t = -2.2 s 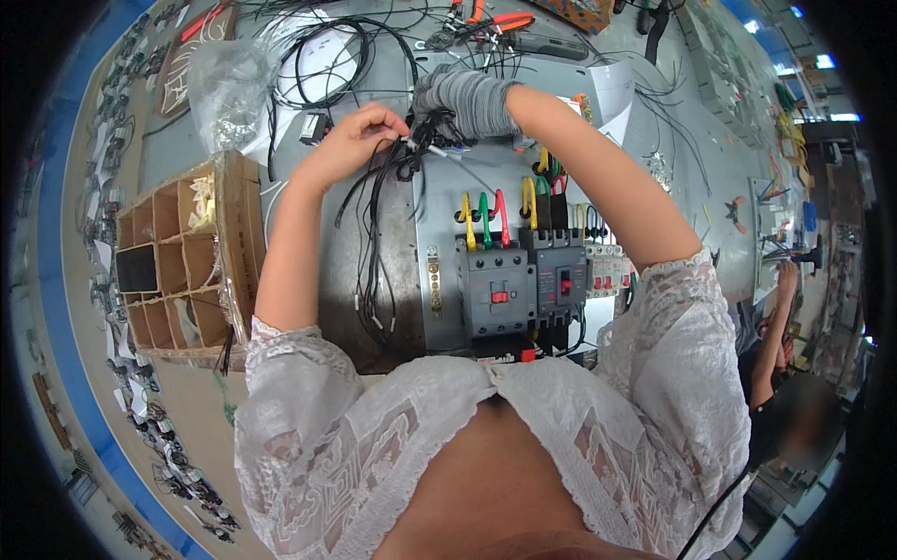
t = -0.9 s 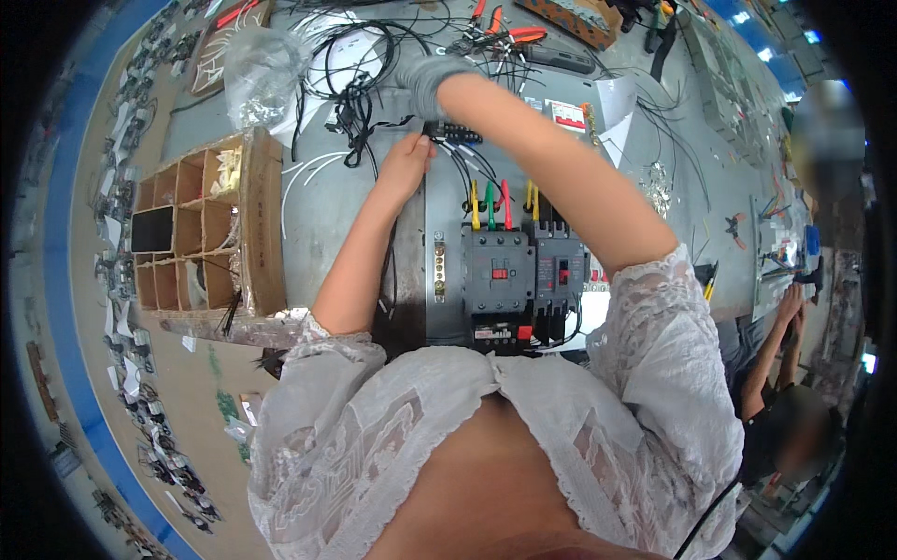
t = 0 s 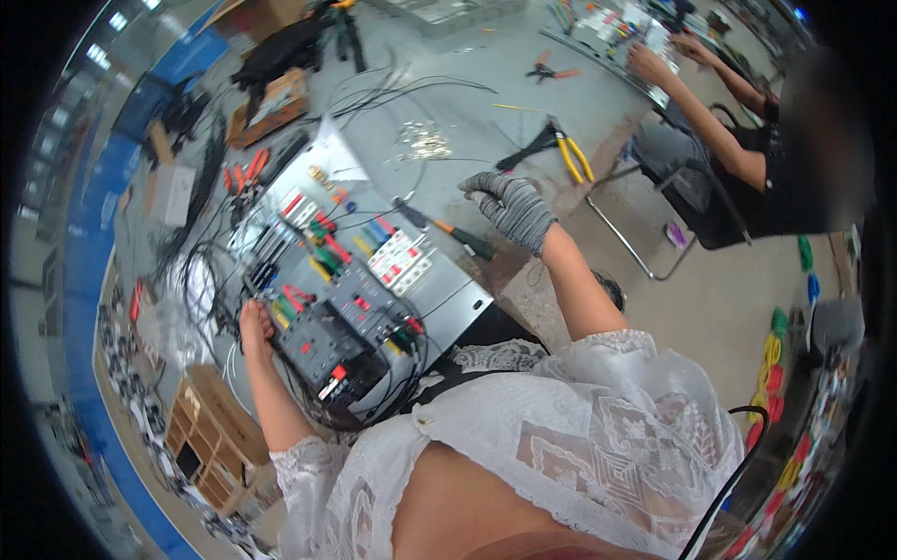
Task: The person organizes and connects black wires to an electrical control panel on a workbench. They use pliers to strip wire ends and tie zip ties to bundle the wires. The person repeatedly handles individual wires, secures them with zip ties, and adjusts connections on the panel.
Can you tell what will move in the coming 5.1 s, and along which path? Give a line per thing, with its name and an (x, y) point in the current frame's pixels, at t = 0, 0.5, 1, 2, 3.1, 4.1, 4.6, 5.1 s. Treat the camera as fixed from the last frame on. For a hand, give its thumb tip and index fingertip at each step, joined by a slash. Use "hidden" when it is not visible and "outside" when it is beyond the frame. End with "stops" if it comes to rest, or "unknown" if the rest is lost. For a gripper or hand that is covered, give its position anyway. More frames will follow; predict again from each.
short black wire: hidden (430, 92) (430, 92) (444, 65) (432, 61) (414, 75) (430, 46) (361, 75)
right hand: (478, 196)/(470, 189) (475, 110)/(477, 108) (432, 61)/(427, 58) (391, 70)/(387, 62) (410, 30)/(417, 23) (403, 77)/(412, 74) (414, 18)/(422, 14) (353, 32)/(357, 41)

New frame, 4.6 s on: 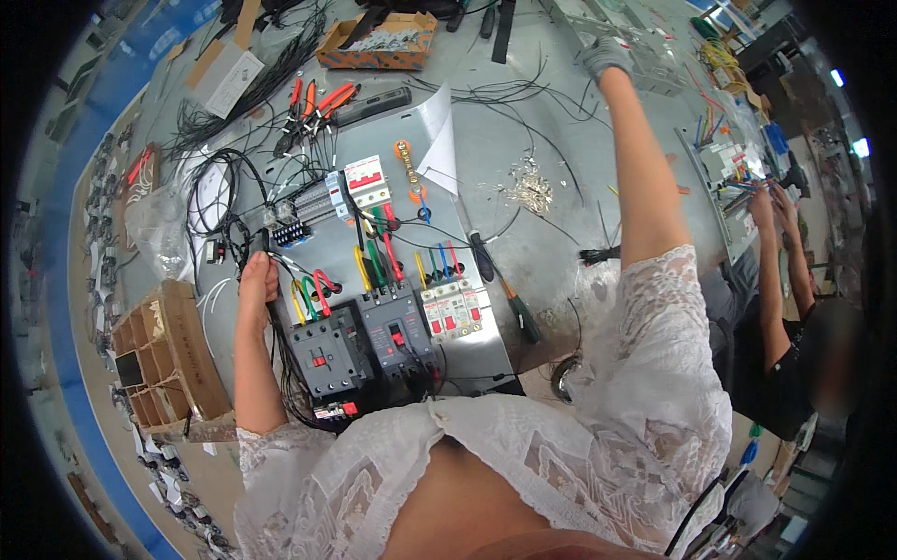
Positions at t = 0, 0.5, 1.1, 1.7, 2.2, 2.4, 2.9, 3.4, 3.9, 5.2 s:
black wire harness bundle: (261, 249) (248, 275) (245, 268) (241, 278) (238, 273) (238, 274) (239, 273) (239, 271) (244, 266) (242, 265)
short black wire: (586, 87) (558, 106) (376, 209) (371, 219) (372, 216) (371, 215) (372, 218) (370, 218) (372, 219) (267, 209)
left hand: (265, 252)/(267, 267) (266, 245)/(278, 253) (275, 243)/(287, 251) (269, 246)/(285, 252) (269, 249)/(280, 252) (270, 248)/(281, 251) (271, 247)/(280, 253) (270, 244)/(278, 252) (277, 245)/(286, 252) (275, 244)/(285, 252)
right hand: (584, 46)/(592, 46) (562, 46)/(556, 56) (384, 220)/(383, 225) (387, 223)/(387, 230) (387, 224)/(386, 230) (388, 223)/(387, 230) (387, 224)/(385, 227) (386, 224)/(386, 230) (387, 225)/(386, 230) (259, 215)/(286, 196)

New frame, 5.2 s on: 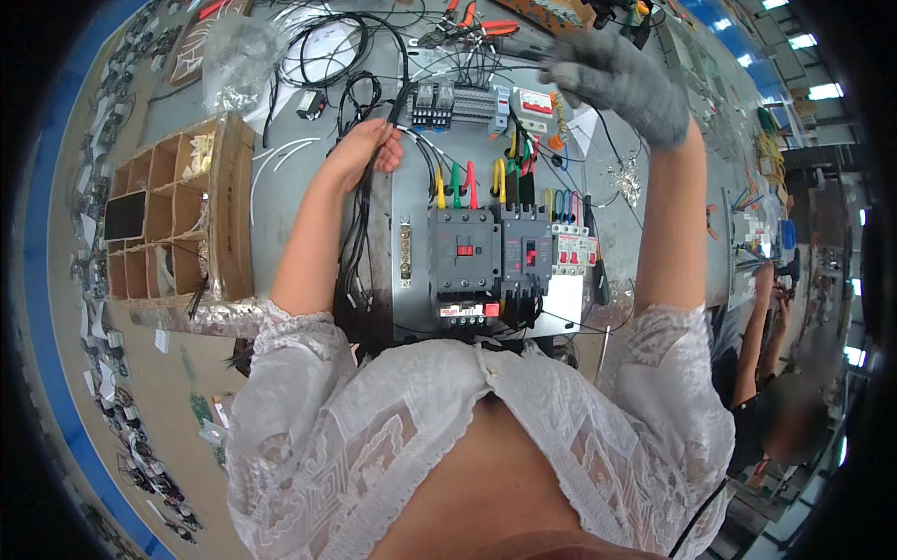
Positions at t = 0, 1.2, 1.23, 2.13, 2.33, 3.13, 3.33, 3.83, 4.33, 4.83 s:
short black wire: (568, 81) (409, 100) (409, 103) (385, 148) (484, 60) (665, 138) (663, 146) (656, 131) stops
long black wire: hidden hidden hidden hidden hidden (616, 310) (616, 310) (616, 310) (630, 312) (584, 272)
left hand: (391, 124)/(398, 138) (392, 123)/(402, 134) (392, 124)/(401, 136) (395, 124)/(399, 136) (394, 122)/(395, 130) (354, 122)/(352, 112) (317, 137)/(313, 121) (301, 116)/(301, 103) (395, 153)/(397, 135) (568, 279)/(580, 267)
right hand: (550, 79)/(550, 81) (410, 92)/(403, 83) (412, 90)/(406, 81) (424, 58)/(413, 57) (518, 24)/(504, 6) (690, 176)/(690, 174) (666, 183)/(669, 180) (643, 321)/(637, 322) (632, 322)/(628, 325) (587, 304)/(595, 288)

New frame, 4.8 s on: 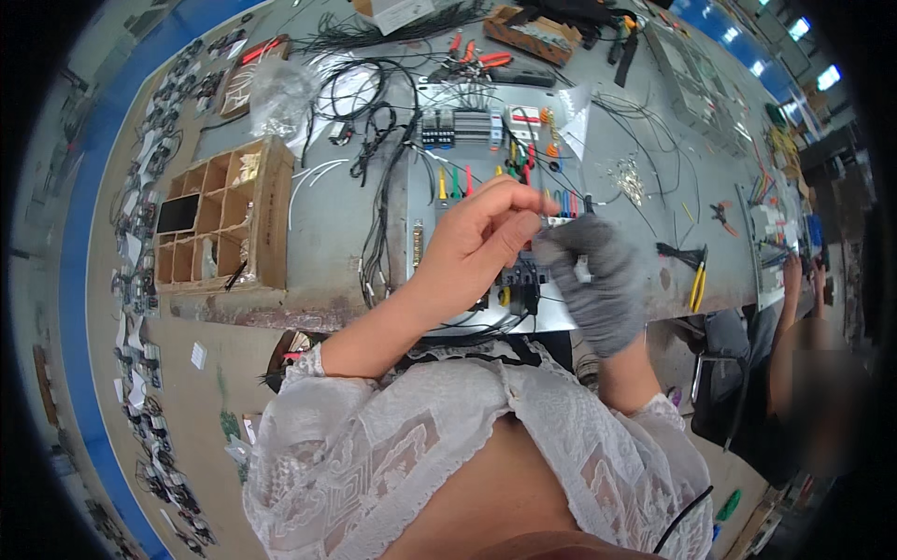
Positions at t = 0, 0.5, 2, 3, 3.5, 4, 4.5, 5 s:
long black wire: (548, 220) (424, 163) (414, 177) (409, 209) (441, 202) (445, 188) (439, 187) (440, 182)
left hand: (525, 218)/(539, 212) (385, 108)/(395, 111) (417, 123)/(424, 112) (396, 169)/(401, 154) (432, 230)/(425, 224) (430, 230)/(423, 225) stops
right hand: (556, 250)/(562, 235) (446, 196)/(451, 181) (428, 223)/(426, 217) (442, 233)/(447, 226) (462, 186)/(463, 178) (472, 173)/(474, 168) (463, 174)/(466, 170) (464, 170)/(471, 166)

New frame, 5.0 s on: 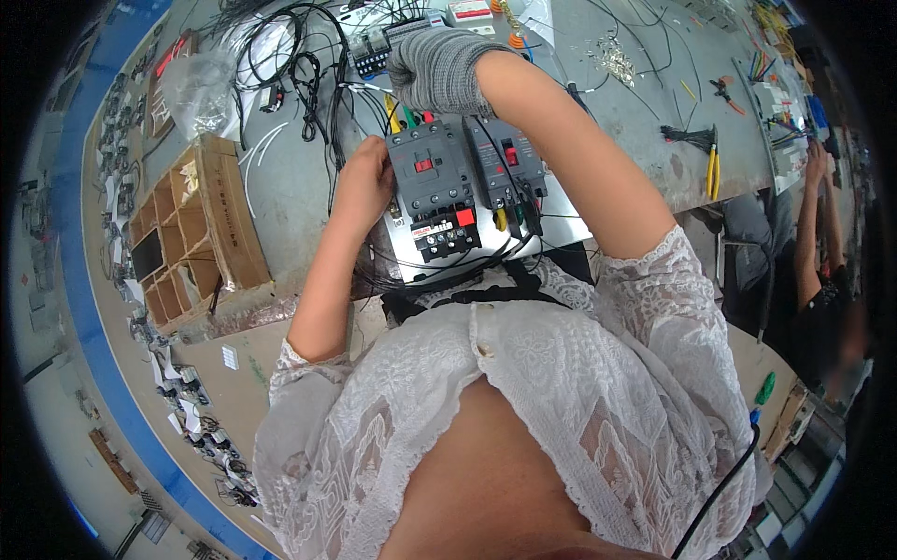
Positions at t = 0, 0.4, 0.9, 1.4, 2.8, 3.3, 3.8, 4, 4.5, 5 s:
long black wire: (391, 112) (458, 122) (445, 111) (444, 109) (441, 122) (458, 109) (478, 160) (475, 174) (488, 227) (498, 231)
left hand: (391, 168)/(389, 158) (389, 166)/(391, 155) (389, 161)/(393, 150) (392, 166)/(396, 151) (390, 168)/(395, 153) (443, 110)/(442, 105) (448, 113)/(444, 112) (452, 111)/(448, 109) (480, 135)/(496, 119) (502, 284)/(512, 248)
right hand: (410, 92)/(418, 85) (526, 120)/(526, 104) (491, 63)/(487, 55) (481, 81)/(478, 68) (459, 121)/(461, 111) (460, 114)/(467, 109) (512, 205)/(519, 194) (507, 254)/(511, 241) (506, 245)/(509, 235) (513, 240)/(516, 230)

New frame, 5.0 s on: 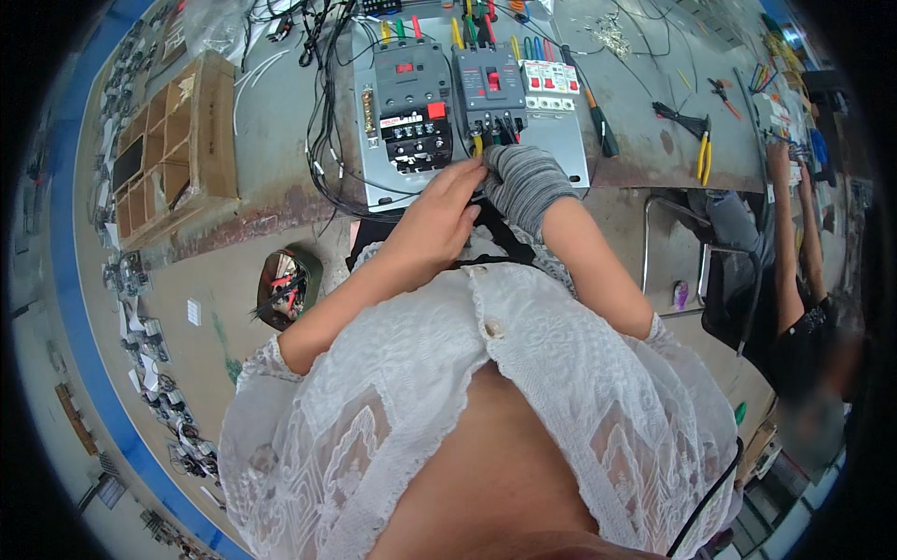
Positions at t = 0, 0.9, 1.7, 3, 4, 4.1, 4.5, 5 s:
long black wire: (474, 158) (470, 144) (465, 131) (527, 178) (636, 83) (636, 84) (634, 86) (641, 105)
yellow-handled pliers: (705, 151) (705, 151) (705, 151) hidden (719, 156) (738, 166) (664, 172) (637, 175)
left hand: (470, 208)/(485, 169) (479, 204)/(476, 162) (450, 202)/(456, 171) (525, 164)/(530, 139) (629, 77)/(621, 97) (631, 79)/(626, 99) (631, 84)/(640, 100) (640, 103)/(647, 124)
right hand: (488, 174)/(493, 168) (501, 129)/(500, 117) (489, 128)/(482, 118) (570, 153)/(572, 136) (713, 166)/(718, 159) (720, 174)/(733, 168) (656, 219)/(635, 178) (620, 197)/(611, 164)

